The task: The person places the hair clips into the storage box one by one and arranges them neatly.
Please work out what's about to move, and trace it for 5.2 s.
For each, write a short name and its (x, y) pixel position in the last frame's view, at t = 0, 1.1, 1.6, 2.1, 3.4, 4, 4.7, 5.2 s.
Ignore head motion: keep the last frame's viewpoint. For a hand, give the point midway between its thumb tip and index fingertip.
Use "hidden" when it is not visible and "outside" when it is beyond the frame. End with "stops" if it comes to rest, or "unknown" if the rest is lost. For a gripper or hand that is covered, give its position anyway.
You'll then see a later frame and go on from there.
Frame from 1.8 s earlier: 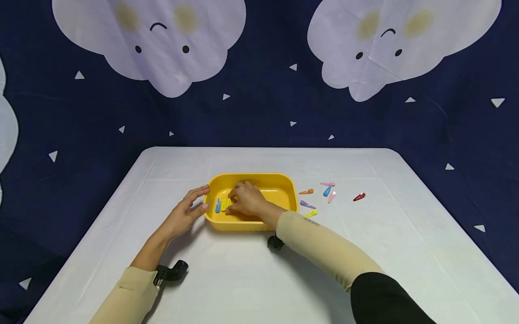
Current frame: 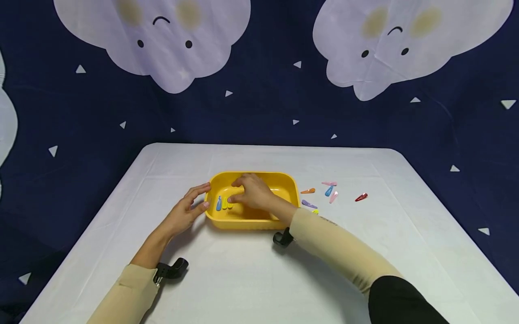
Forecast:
right hand: (230, 193) (294, 177) (338, 177) (357, 181) (362, 196) stops

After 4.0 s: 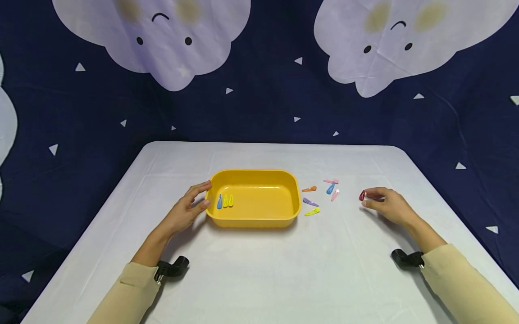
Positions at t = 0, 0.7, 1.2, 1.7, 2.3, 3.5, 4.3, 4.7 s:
red hair clip: (362, 195) (362, 194) (362, 194) (362, 194) (363, 191) (316, 172) (257, 175) (240, 179)
right hand: (365, 197) (364, 193) (364, 194) (364, 194) (364, 192) (317, 173) (256, 177) (239, 180)

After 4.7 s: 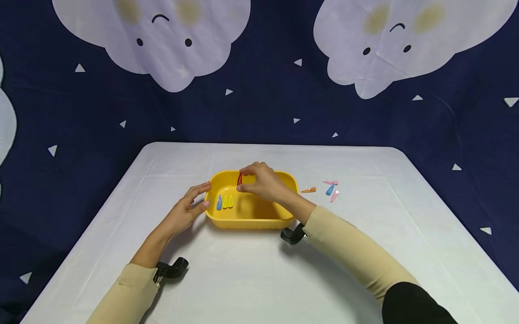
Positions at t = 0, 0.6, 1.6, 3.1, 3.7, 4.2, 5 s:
red hair clip: (240, 180) (232, 187) (236, 198) stops
right hand: (239, 181) (231, 187) (235, 201) (233, 202) (242, 187) (278, 174) (330, 185)

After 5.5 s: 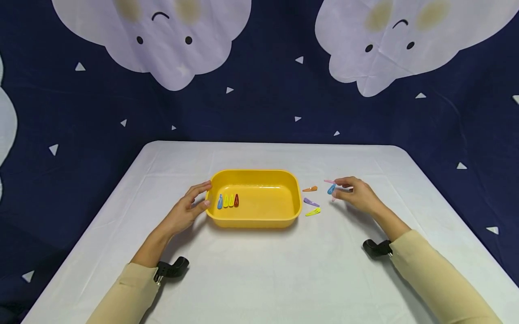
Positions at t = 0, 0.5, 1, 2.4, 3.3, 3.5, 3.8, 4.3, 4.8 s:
pink hair clip: (334, 197) (335, 197) (333, 199) (334, 199) (333, 200) (334, 200) (334, 198) (335, 190) (325, 181)
right hand: (335, 188) (335, 191) (335, 199) (335, 197) (334, 199) (335, 198) (336, 197) (335, 189) (324, 180)

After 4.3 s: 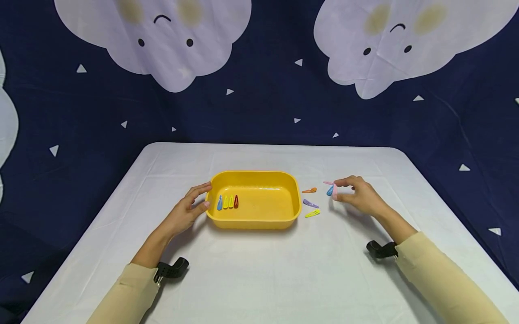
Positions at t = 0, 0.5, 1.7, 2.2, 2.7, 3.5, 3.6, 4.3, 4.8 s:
pink hair clip: (335, 191) (324, 182) (261, 181) (245, 187) (241, 191) (241, 199) stops
right hand: (335, 190) (324, 181) (260, 181) (244, 186) (239, 190) (240, 199) stops

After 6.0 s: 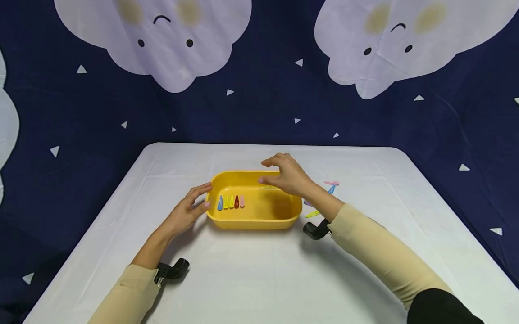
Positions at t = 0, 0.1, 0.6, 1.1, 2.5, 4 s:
right hand: (261, 173) (270, 170) (314, 170) (332, 176) (333, 189) (334, 186)

